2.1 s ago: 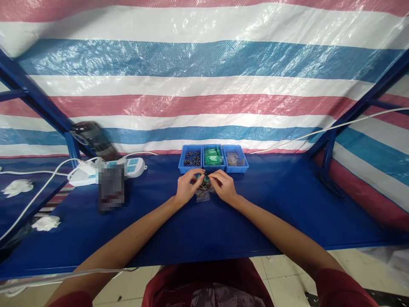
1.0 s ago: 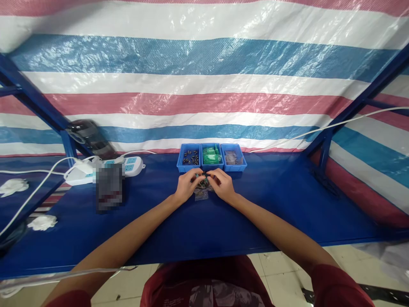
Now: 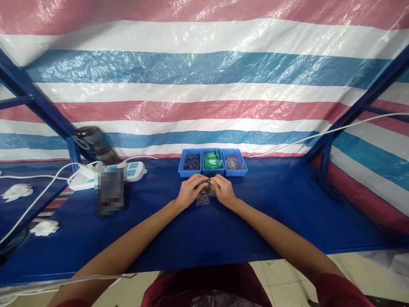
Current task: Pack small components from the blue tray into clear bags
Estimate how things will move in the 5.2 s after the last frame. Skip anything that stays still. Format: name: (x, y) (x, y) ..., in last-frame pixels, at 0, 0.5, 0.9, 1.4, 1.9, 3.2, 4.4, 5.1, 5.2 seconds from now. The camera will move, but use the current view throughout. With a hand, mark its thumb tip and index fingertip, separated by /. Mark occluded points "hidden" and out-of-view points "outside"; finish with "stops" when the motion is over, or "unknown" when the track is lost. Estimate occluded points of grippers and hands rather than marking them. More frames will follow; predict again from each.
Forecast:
left hand: (206, 184)/(209, 179) (205, 183)/(206, 177) (200, 180)/(205, 175) (201, 180)/(204, 180) (202, 178)/(201, 175) (199, 177)/(202, 175) (200, 180)/(203, 177) (204, 184)/(206, 179) (204, 185)/(207, 179)
right hand: (213, 181)/(208, 183) (211, 180)/(210, 186) (211, 180)/(209, 185) (211, 181)/(209, 186) (211, 181)/(209, 186) (207, 190)/(207, 189) (211, 181)/(208, 182) stops

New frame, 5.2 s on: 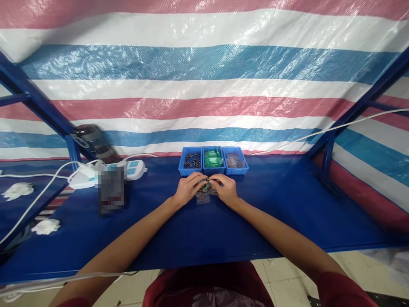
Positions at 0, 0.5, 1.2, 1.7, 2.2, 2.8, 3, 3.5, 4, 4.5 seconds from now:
left hand: (205, 184)/(207, 178) (205, 183)/(206, 179) (203, 181)/(205, 177) (203, 181)/(203, 176) (202, 181)/(203, 181) (197, 157)/(196, 154) (197, 152)/(195, 142) (196, 176)/(201, 172) (197, 173)/(201, 172) (204, 155)/(206, 152)
right hand: (212, 180)/(208, 180) (212, 181)/(207, 181) (213, 180)/(208, 181) (212, 181)/(208, 182) (212, 181)/(208, 182) (212, 181)/(209, 182) (212, 181)/(209, 183) (206, 189)/(208, 188) stops

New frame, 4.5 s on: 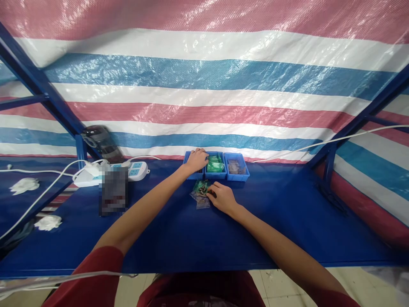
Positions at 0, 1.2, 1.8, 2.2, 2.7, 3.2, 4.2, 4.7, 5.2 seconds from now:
left hand: (207, 160)/(209, 157) (200, 165)/(203, 162) (201, 183)/(205, 182) (204, 186)/(207, 183) stops
right hand: (208, 194)/(209, 193) (209, 192)/(209, 193) (212, 188)/(210, 187) stops

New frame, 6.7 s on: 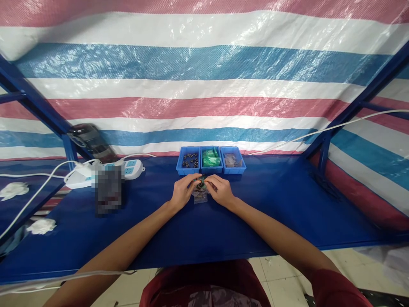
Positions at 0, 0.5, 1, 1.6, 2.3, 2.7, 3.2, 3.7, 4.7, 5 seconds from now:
left hand: (199, 182)/(201, 176) (201, 184)/(201, 180) (202, 184)/(203, 179) (199, 183)/(201, 178) (200, 183)/(201, 180) (190, 172)/(190, 183) (191, 164)/(194, 159) (196, 177)/(197, 177) (198, 180)/(200, 179) (199, 181)/(201, 179)
right hand: (207, 183)/(203, 183) (205, 185)/(202, 182) (207, 183)/(204, 182) (206, 183)/(203, 183) (207, 184)/(203, 185) (207, 183)/(203, 184) (205, 184)/(202, 183) (200, 190)/(198, 189) (206, 182)/(199, 179) (208, 182)/(201, 180)

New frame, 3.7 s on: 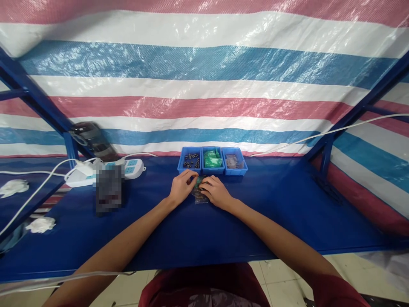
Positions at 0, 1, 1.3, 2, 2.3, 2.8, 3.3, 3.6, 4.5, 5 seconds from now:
left hand: (197, 177)/(199, 177) (200, 180)/(202, 179) (201, 181)/(203, 180) (199, 181)/(202, 179) (198, 178)/(200, 176) (200, 180)/(203, 178) (202, 184)/(204, 182) stops
right hand: (201, 191)/(199, 189) (208, 183)/(201, 179) (209, 183)/(202, 181) (208, 184)/(201, 182) (207, 184)/(203, 180) (210, 182)/(204, 179) stops

